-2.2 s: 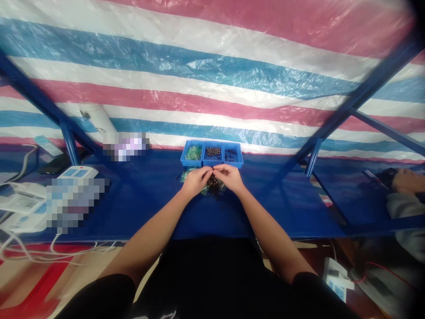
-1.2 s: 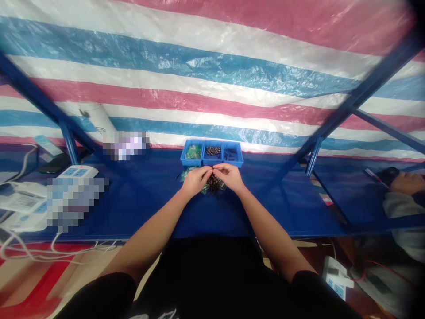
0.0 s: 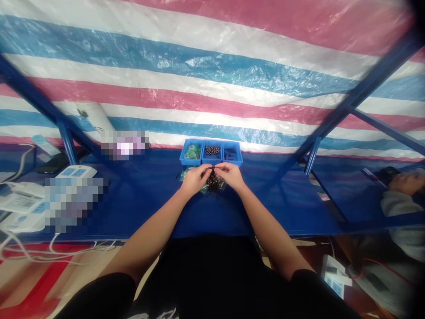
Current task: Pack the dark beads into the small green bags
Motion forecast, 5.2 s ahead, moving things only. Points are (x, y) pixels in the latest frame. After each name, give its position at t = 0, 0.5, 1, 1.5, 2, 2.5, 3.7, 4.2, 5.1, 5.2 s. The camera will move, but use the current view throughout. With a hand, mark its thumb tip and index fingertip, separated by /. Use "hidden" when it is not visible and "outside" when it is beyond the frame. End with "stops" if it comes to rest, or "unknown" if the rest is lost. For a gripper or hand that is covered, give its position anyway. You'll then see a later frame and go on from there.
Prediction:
small dark piece: (214, 167) (223, 164) hidden hidden hidden hidden hidden hidden hidden hidden
right hand: (215, 170)/(215, 168) (225, 165)/(222, 165) (224, 212)/(218, 206) (215, 179)/(212, 177) (217, 175)/(215, 173) (217, 173)/(215, 171) stops

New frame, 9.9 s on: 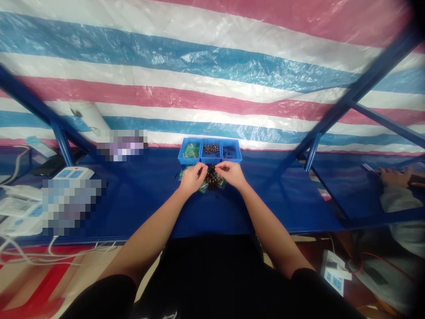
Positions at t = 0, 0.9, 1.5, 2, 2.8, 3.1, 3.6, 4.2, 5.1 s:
small dark piece: (214, 167) (228, 158) hidden hidden hidden hidden hidden hidden hidden
small dark piece: hidden hidden (222, 173) (221, 164) (213, 168) stops
right hand: (217, 169)/(216, 168) (231, 158)/(231, 159) (222, 175)/(223, 175) (222, 165)/(221, 164) (216, 171)/(215, 169) stops

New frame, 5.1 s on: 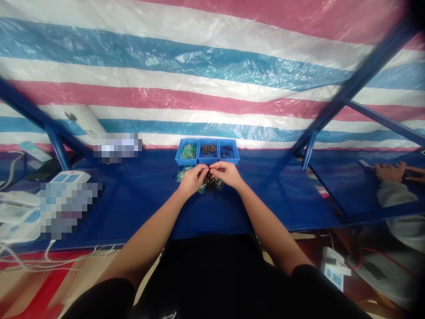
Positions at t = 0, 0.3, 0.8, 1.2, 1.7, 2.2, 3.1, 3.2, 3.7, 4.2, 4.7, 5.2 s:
small dark piece: (209, 167) (210, 167) (210, 167) (209, 165) (210, 167) (210, 166) (209, 168) (209, 166) (208, 166) (217, 164) hidden hidden
right hand: (212, 172)/(210, 169) (212, 171)/(211, 169) (212, 171)/(211, 169) (212, 171)/(211, 168) (212, 171)/(212, 168) (212, 170)/(212, 168) (212, 171)/(211, 168) (213, 171)/(212, 168) (211, 172)/(210, 168) (218, 165)/(218, 164) (229, 156)/(230, 153) (225, 180)/(225, 178)

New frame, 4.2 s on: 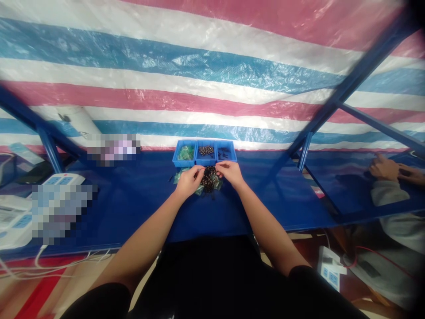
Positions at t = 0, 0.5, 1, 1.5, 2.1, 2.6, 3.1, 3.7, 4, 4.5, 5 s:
small dark piece: hidden hidden (220, 177) (222, 175) (218, 170) (210, 169) (208, 170) stops
right hand: (216, 167)/(216, 166) (227, 157)/(227, 154) (223, 181)/(223, 179) (223, 179)/(224, 178) (220, 173)/(217, 170) (212, 172)/(214, 169) (210, 175)/(213, 172) (210, 172)/(211, 169) stops

